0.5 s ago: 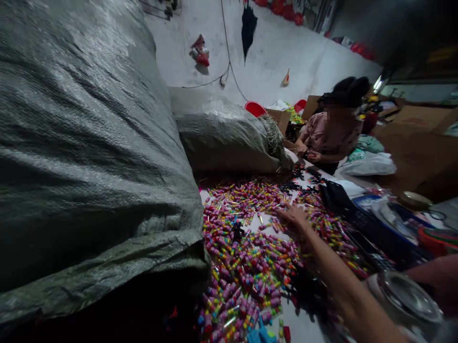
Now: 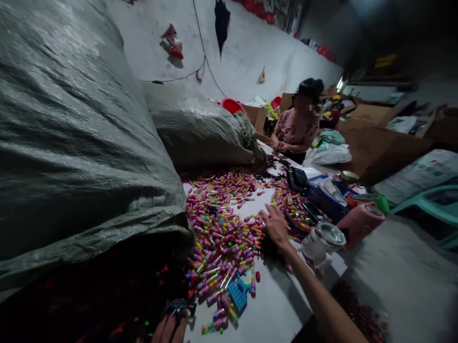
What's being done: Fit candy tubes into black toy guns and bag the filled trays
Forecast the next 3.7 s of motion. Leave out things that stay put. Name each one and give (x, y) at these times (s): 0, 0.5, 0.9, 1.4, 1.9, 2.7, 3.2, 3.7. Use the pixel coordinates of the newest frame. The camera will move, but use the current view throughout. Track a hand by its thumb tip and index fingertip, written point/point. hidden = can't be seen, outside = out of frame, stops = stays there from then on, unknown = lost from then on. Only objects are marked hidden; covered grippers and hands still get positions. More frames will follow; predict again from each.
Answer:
bunch of candy-filled black toy guns: (270, 250) (270, 250) (263, 252) (260, 244) (264, 247) (268, 248) (258, 242) (263, 247)
right hand: (260, 213)/(263, 206) (226, 209)/(230, 203) (249, 242)/(250, 226) (269, 259)/(264, 238) (272, 263)/(271, 252) (280, 229)/(280, 225) (233, 215)/(234, 211) (251, 222)/(249, 220)

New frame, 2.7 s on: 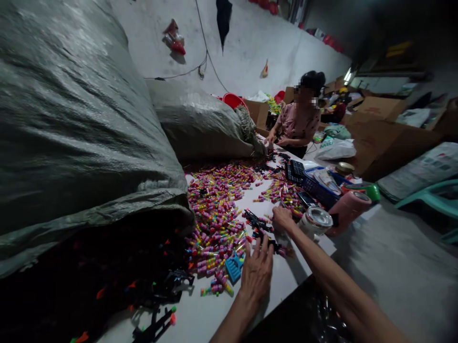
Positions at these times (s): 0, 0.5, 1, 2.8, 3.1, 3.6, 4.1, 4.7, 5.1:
black toy gun: (155, 327) (155, 327) (155, 327) (155, 327) (155, 327) (145, 341) outside outside outside
pink candy tube: hidden hidden hidden hidden hidden (234, 292) (203, 331) outside outside
bunch of candy-filled black toy guns: (262, 232) (254, 227) (257, 231) hidden (269, 240) stops
left hand: (271, 263)/(275, 245) (273, 248)/(275, 252) (280, 258)/(284, 242) outside outside outside/(153, 334) outside/(153, 341) outside outside
right hand: (274, 216)/(274, 212) (230, 202)/(231, 199) (246, 208)/(245, 207) outside (243, 310)/(246, 307) (232, 298)/(232, 291) outside outside outside

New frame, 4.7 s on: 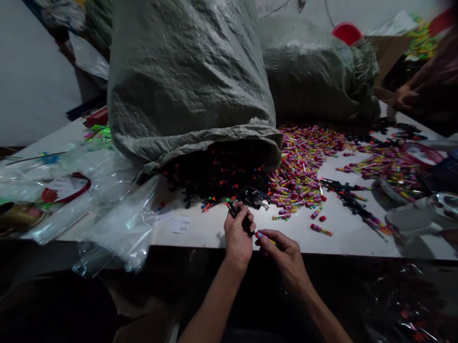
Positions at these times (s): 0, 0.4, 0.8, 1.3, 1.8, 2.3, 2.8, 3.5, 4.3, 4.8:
black toy gun: (242, 219) (242, 222) (243, 223) (247, 223) (268, 220) hidden hidden hidden hidden hidden
pink candy tube: (263, 237) (263, 237) (262, 238) (263, 240) (280, 239) hidden hidden hidden hidden hidden
pink candy tube: (321, 230) (321, 230) (321, 230) (321, 230) (321, 230) (317, 224) (293, 212) (285, 226) (287, 223) (288, 227)
left hand: (250, 207)/(242, 204) (249, 207)/(242, 205) (250, 207)/(242, 206) (255, 211)/(247, 212) (282, 213)/(275, 211) (261, 195)/(272, 193) (275, 209)/(281, 205) (275, 221)/(274, 222) (275, 219)/(272, 222) (276, 223)/(273, 227)
right hand: (262, 239)/(258, 234) (264, 240)/(259, 232) (262, 243)/(260, 232) (264, 245)/(259, 237) (283, 243)/(277, 236) (319, 227)/(315, 229) (292, 213)/(287, 210) (287, 228)/(280, 227) (291, 226)/(282, 223) (290, 230)/(281, 229)

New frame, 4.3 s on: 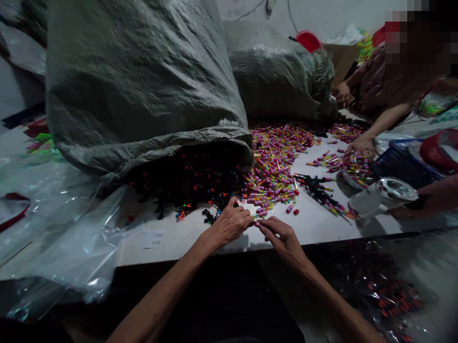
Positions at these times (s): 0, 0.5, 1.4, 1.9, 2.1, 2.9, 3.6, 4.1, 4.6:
black toy gun: (242, 212) (242, 214) (241, 222) (258, 209) (297, 188) hidden hidden hidden hidden
black toy gun: hidden hidden hidden (247, 237) (251, 238) (248, 230) (249, 240) (252, 253) hidden
black toy gun: (210, 217) (210, 217) (210, 217) (210, 217) (210, 217) (210, 217) (210, 217) (210, 217) (210, 236)
pink candy tube: (259, 225) (261, 228) (269, 231) (273, 233) (310, 207) hidden hidden hidden hidden
pink candy tube: hidden hidden hidden hidden hidden (262, 223) (263, 239) (265, 255) hidden
left hand: (251, 221)/(249, 224) (252, 225)/(250, 230) (243, 233)/(251, 224) (247, 224)/(247, 196) (248, 239)/(258, 230) (254, 231)/(254, 232) (255, 241)/(253, 244) (258, 253)/(259, 250) (210, 235)/(220, 234)

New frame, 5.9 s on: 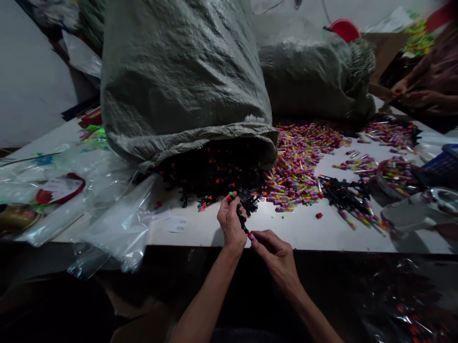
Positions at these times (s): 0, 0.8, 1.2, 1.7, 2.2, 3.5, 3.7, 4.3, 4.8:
black toy gun: hidden hidden (246, 203) (253, 202) (253, 210) (250, 210) (251, 211) hidden hidden
black toy gun: hidden hidden hidden hidden hidden hidden hidden (249, 205) (256, 214)
pink candy tube: (253, 237) (257, 239) (349, 214) hidden hidden hidden hidden hidden hidden
pink candy tube: hidden hidden hidden (280, 208) (269, 221) (265, 229) (265, 230) hidden hidden
left hand: (239, 197)/(236, 194) (247, 198)/(244, 197) (249, 209)/(251, 203) (249, 207)/(251, 197) (256, 199)/(249, 194) (257, 201)/(247, 200) (259, 203)/(249, 202) (245, 202)/(254, 203) (260, 210)/(262, 209)
right hand: (255, 241)/(250, 234) (258, 243)/(249, 235) (345, 211)/(346, 203) (288, 211)/(281, 207) (270, 224)/(265, 223) (266, 234)/(263, 226) (265, 235)/(261, 228) (312, 207)/(308, 200) (284, 207)/(281, 205)

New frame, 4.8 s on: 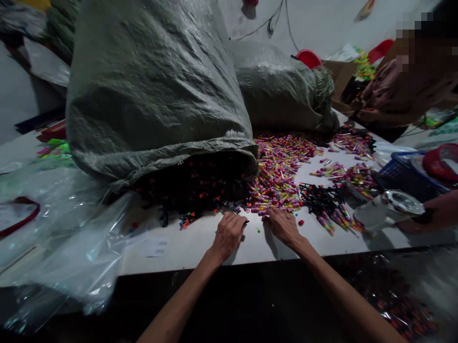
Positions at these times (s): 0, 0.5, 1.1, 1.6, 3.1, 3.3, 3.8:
black toy gun: (242, 229) (243, 238) (250, 252) hidden hidden hidden hidden
black toy gun: hidden hidden hidden (229, 202) (246, 249) (248, 251) (246, 264)
pink candy tube: (266, 218) (259, 233) (264, 253) hidden hidden hidden hidden
pink candy tube: hidden hidden hidden hidden (263, 240) (263, 244) (262, 258)
left hand: (245, 224)/(248, 223) (255, 238)/(252, 237) (260, 254)/(255, 258) (237, 210)/(243, 209) (254, 248)/(261, 254) (256, 252)/(262, 259) (256, 267)/(263, 277)
right hand: (269, 219)/(266, 217) (259, 238)/(255, 236) (268, 254)/(265, 261) (316, 210)/(317, 202) (264, 244)/(258, 240) (266, 247)/(260, 244) (267, 262)/(258, 259)

